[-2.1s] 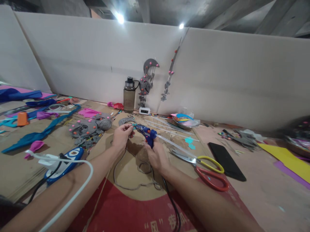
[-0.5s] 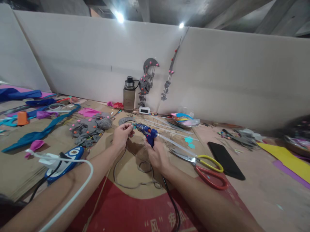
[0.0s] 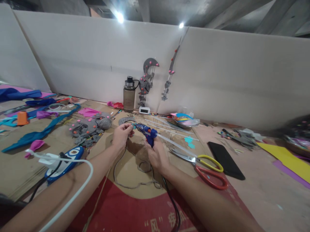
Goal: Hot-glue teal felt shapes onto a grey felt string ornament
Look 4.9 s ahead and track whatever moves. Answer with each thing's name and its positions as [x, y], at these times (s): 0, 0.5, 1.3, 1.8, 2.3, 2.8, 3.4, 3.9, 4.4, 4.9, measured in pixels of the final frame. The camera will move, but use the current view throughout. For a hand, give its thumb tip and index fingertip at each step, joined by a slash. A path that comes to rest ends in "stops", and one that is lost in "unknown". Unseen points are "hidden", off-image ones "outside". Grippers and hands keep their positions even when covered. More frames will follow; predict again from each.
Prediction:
blue hot glue gun: [147, 132] [154, 128] [152, 131] stops
teal felt shape on grey string: [133, 126] [131, 125] [140, 125] [143, 128] [144, 131] [143, 133] [146, 135] [145, 136] stops
left hand: [135, 125]/[133, 127] [132, 124]/[130, 125] [137, 126]/[138, 125] [142, 127]/[141, 128] [145, 129]/[143, 131] [144, 132]/[143, 133] [146, 130]/[146, 133] [147, 135]/[145, 136] stops
right hand: [146, 140]/[145, 136] [152, 135]/[151, 131] [148, 129]/[151, 128] [146, 130]/[147, 131] [148, 130]/[148, 134] [147, 131]/[147, 130] [149, 132]/[148, 134] [148, 134]/[147, 136] stops

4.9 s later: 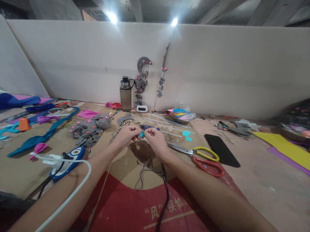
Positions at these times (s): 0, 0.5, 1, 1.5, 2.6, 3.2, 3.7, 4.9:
teal felt shape on grey string: [142, 134] [142, 135] [142, 136] [142, 135] [142, 133] [136, 128] [136, 126] [130, 122]
left hand: [142, 131]/[142, 134] [142, 133]/[142, 135] [143, 133]/[142, 135] [142, 134]/[141, 136] [142, 131]/[140, 132] [137, 125]/[136, 127] [135, 124]/[134, 125] [130, 121]/[128, 123]
right hand: [145, 132]/[144, 134] [144, 132]/[144, 134] [145, 133]/[145, 135] [144, 133]/[145, 136] [146, 132]/[147, 132] [153, 125]/[151, 127] [153, 137]/[154, 135] [146, 128]/[145, 121]

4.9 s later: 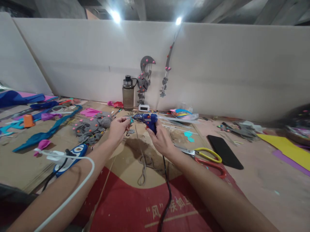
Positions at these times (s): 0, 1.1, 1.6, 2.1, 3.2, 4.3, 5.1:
left hand: [132, 120]/[130, 121] [133, 120]/[131, 122] [133, 120]/[131, 122] [133, 120]/[131, 121] [130, 119]/[128, 120] [133, 119]/[133, 119] [137, 121]/[137, 120]
right hand: [148, 127]/[147, 120] [148, 129]/[148, 121] [149, 129]/[149, 121] [149, 129]/[148, 121] [153, 125]/[153, 123] [138, 120]/[139, 121] [139, 117]/[140, 121]

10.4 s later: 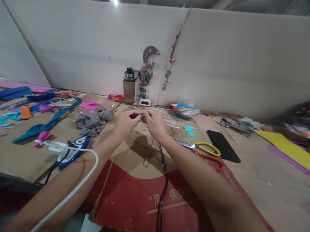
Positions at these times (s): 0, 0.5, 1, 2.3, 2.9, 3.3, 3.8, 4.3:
left hand: [143, 116]/[144, 116] [140, 116]/[140, 117] [136, 113]/[136, 114] [138, 113]/[137, 115] [144, 115]/[142, 116] [141, 113]/[141, 114] [144, 116]/[143, 116] [140, 114]/[139, 115]

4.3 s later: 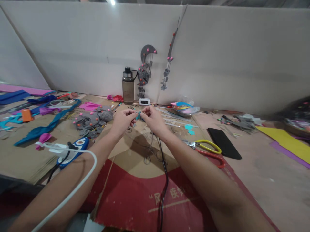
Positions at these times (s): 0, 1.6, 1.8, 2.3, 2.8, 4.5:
blue hot glue gun: hidden [152, 123] [150, 121] [156, 112] [151, 110] [152, 112]
teal felt shape on grey string: [139, 116] [125, 109] [131, 111] [132, 112] [128, 110] [127, 109]
left hand: [139, 113]/[138, 115] [125, 108]/[122, 109] [130, 109]/[128, 110] [132, 110]/[130, 111] [128, 108]/[125, 111] [127, 107]/[125, 109]
right hand: [141, 114]/[143, 112] [153, 113]/[155, 118] [150, 122]/[155, 123] [155, 119]/[154, 117] [147, 119]/[145, 116] [148, 119]/[148, 116]

